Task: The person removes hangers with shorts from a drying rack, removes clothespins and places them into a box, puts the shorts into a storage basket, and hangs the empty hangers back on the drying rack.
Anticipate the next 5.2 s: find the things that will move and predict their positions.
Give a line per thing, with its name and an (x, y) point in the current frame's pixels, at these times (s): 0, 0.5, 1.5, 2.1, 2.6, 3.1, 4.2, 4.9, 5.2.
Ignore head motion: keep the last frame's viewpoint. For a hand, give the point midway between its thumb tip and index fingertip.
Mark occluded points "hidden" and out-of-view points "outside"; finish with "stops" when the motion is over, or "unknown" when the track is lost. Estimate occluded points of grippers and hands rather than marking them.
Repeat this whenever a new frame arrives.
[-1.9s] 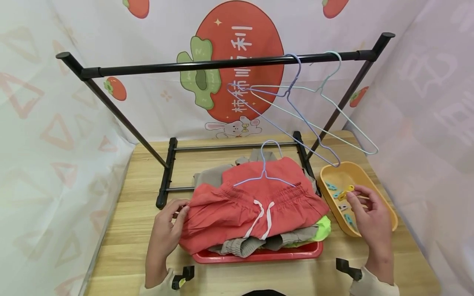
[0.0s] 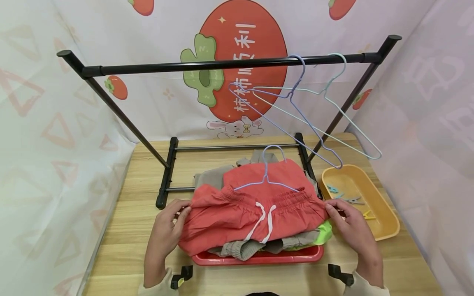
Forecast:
light blue wire hanger: (265, 181) (262, 181) (250, 183) (254, 187) (248, 184) (243, 182) (239, 180) stops
left hand: (191, 208) (196, 206) (209, 204) (212, 205) (206, 204) (202, 205) (199, 205) stops
right hand: (326, 207) (327, 206) (317, 201) (302, 200) (312, 200) (319, 201) (321, 203) (315, 203) (315, 205)

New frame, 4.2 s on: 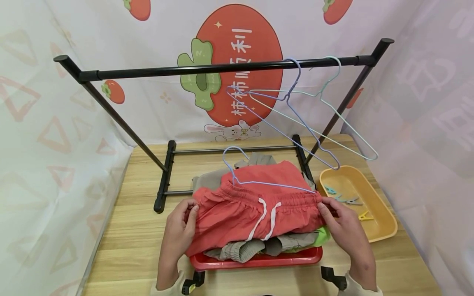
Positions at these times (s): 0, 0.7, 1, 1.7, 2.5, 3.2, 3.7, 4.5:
coral red shorts: (254, 206) (253, 207) (253, 208) (251, 209) (249, 209) (246, 210) stops
light blue wire hanger: (237, 182) (237, 184) (237, 185) (253, 195) (279, 196) (284, 189) (285, 184) (287, 182)
left hand: (197, 208) (196, 209) (196, 209) (207, 215) (225, 219) (238, 226) (239, 228) (244, 232)
right hand: (319, 204) (313, 204) (314, 206) (304, 207) (274, 207) (271, 205) (272, 198) (281, 188)

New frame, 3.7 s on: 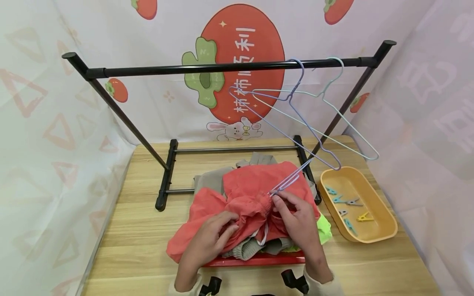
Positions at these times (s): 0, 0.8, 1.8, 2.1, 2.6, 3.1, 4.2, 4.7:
light blue wire hanger: (287, 183) (289, 181) (281, 168) (273, 165) (261, 164) (254, 153) (259, 124) (260, 122)
left hand: (241, 226) (245, 230) (247, 235) (248, 232) (248, 235) (249, 237) (252, 245) (250, 244)
right hand: (274, 197) (283, 187) (267, 187) (258, 193) (250, 195) (249, 187) (261, 144) (265, 139)

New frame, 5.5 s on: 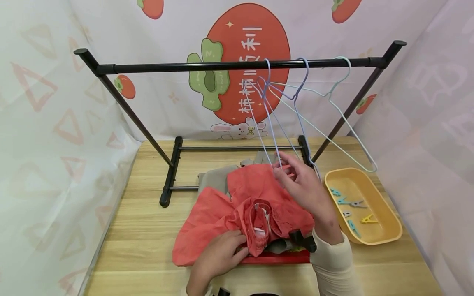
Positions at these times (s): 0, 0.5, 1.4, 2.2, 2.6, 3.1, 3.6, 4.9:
left hand: (252, 251) (245, 251) (245, 248) (210, 216) (200, 220) (198, 216) (201, 201) (208, 177)
right hand: (275, 161) (283, 171) (305, 195) (320, 199) (316, 202) (319, 199) (319, 192) (300, 176)

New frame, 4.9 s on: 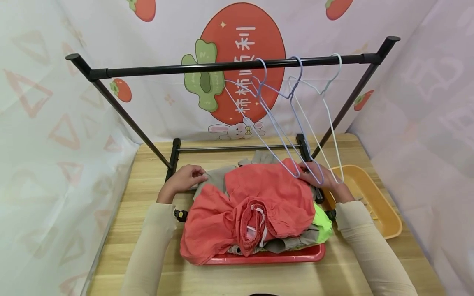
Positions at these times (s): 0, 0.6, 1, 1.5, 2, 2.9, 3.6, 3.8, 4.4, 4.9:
coral red shorts: (251, 210) (251, 209) (251, 209) (251, 209) (253, 213) (255, 227) stops
khaki gray shorts: (216, 178) (215, 177) (216, 176) (218, 175) (225, 177) (232, 187) (233, 192) stops
left hand: (206, 179) (203, 176) (203, 173) (208, 175) (214, 186) (216, 219) (221, 239) (224, 241) (222, 228) (197, 229)
right hand: (298, 175) (300, 173) (302, 169) (302, 174) (299, 187) (302, 225) (300, 235) (297, 233) (293, 218) (320, 216)

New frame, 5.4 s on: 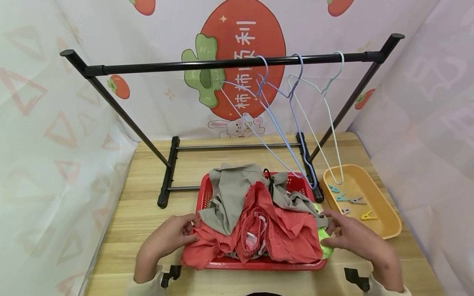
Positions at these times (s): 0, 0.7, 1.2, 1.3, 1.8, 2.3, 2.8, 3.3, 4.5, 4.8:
neon green shorts: (324, 241) (312, 211) (305, 209) (304, 208) (303, 198) (298, 202) (301, 214) stops
left hand: (198, 236) (201, 232) (208, 225) (210, 224) (219, 231) (225, 231) (221, 227) (211, 201) (219, 174) (218, 175)
right hand: (321, 231) (309, 213) (303, 206) (302, 207) (296, 216) (292, 225) (293, 221) (301, 206) (295, 192) (294, 192)

